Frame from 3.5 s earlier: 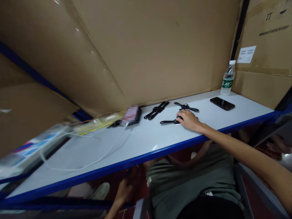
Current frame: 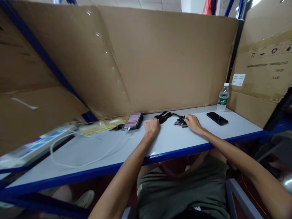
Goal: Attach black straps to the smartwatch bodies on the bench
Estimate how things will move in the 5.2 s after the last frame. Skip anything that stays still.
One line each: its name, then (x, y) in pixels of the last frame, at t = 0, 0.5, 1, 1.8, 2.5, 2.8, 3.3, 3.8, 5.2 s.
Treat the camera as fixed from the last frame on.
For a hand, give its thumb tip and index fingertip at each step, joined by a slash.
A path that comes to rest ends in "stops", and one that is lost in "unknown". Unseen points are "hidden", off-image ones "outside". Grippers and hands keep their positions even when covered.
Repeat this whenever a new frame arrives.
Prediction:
black smartwatch with strap: (182, 117) (182, 117) (180, 117) (182, 117) (174, 134) (176, 133) (177, 133) (175, 133) (174, 133)
left hand: (158, 120)/(156, 123) (159, 123)/(157, 122) (157, 123)/(158, 122) (158, 122)/(159, 120) (166, 121)/(167, 123) (169, 122)/(168, 127) (169, 122)/(168, 127) (172, 125)/(171, 129) (171, 126)/(169, 129)
right hand: (186, 120)/(185, 120) (191, 117)/(190, 117) (188, 120)/(191, 118) (190, 121)/(194, 121) (185, 135)/(185, 133) (186, 126)/(185, 128) (188, 123)/(186, 124) (179, 129)/(176, 131) (176, 128)/(180, 129)

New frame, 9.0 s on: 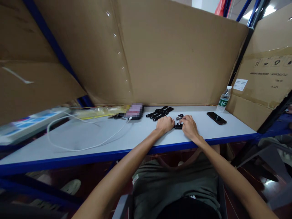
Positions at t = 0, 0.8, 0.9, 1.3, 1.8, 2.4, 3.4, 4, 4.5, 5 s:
black smartwatch with strap: (178, 127) (177, 126) (177, 126) (177, 127) (178, 126) (178, 127) (167, 115) stops
left hand: (173, 120)/(170, 123) (173, 120)/(170, 124) (173, 120)/(170, 124) (173, 121)/(170, 125) (173, 121)/(170, 126) (176, 122)/(172, 128) (164, 113)/(161, 117) (166, 116)/(163, 118) stops
right hand: (185, 123)/(178, 123) (180, 124)/(177, 123) (180, 124)/(177, 122) (177, 123)/(178, 123) (187, 119)/(186, 121) (189, 117)/(188, 118) (190, 117)/(188, 118) (197, 119)/(194, 118) (191, 119)/(189, 118) (190, 122)/(187, 121)

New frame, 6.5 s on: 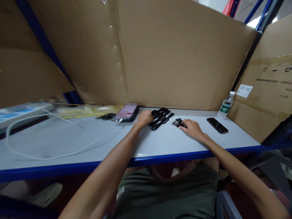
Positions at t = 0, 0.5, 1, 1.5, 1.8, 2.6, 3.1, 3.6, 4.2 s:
black smartwatch with strap: (155, 113) (165, 120) (173, 137) stops
small square metal plate: hidden (184, 124) (186, 121) (174, 133) (173, 134) (174, 135) (174, 135) hidden hidden
left hand: (151, 119)/(150, 117) (150, 124)/(152, 123) (163, 139)/(166, 136) (166, 138)/(167, 137) (166, 138)/(167, 137) (167, 134)/(167, 132) (158, 113)/(157, 115) stops
right hand: (180, 127)/(181, 126) (183, 128)/(183, 125) (187, 119)/(187, 119) (175, 129)/(175, 131) (174, 132)/(174, 133) (184, 122)/(183, 124) (179, 127)/(184, 126) (174, 133)/(175, 134) (193, 115)/(194, 117)

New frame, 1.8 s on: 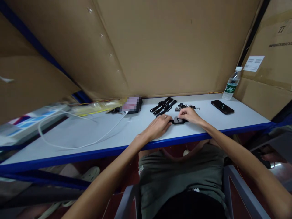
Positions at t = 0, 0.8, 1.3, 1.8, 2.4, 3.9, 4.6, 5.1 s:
left hand: (171, 123)/(172, 122) (172, 120)/(172, 118) (160, 101)/(160, 103) (159, 100)/(159, 102) (159, 101)/(160, 103) (165, 107)/(166, 107) (169, 125)/(169, 121) (169, 125)/(169, 122)
right hand: (178, 117)/(179, 119) (187, 107)/(186, 109) (183, 113)/(188, 112) (178, 119)/(179, 119) (197, 99)/(197, 101) (180, 112)/(182, 112) (250, 139)/(252, 139) (227, 150)/(228, 149)

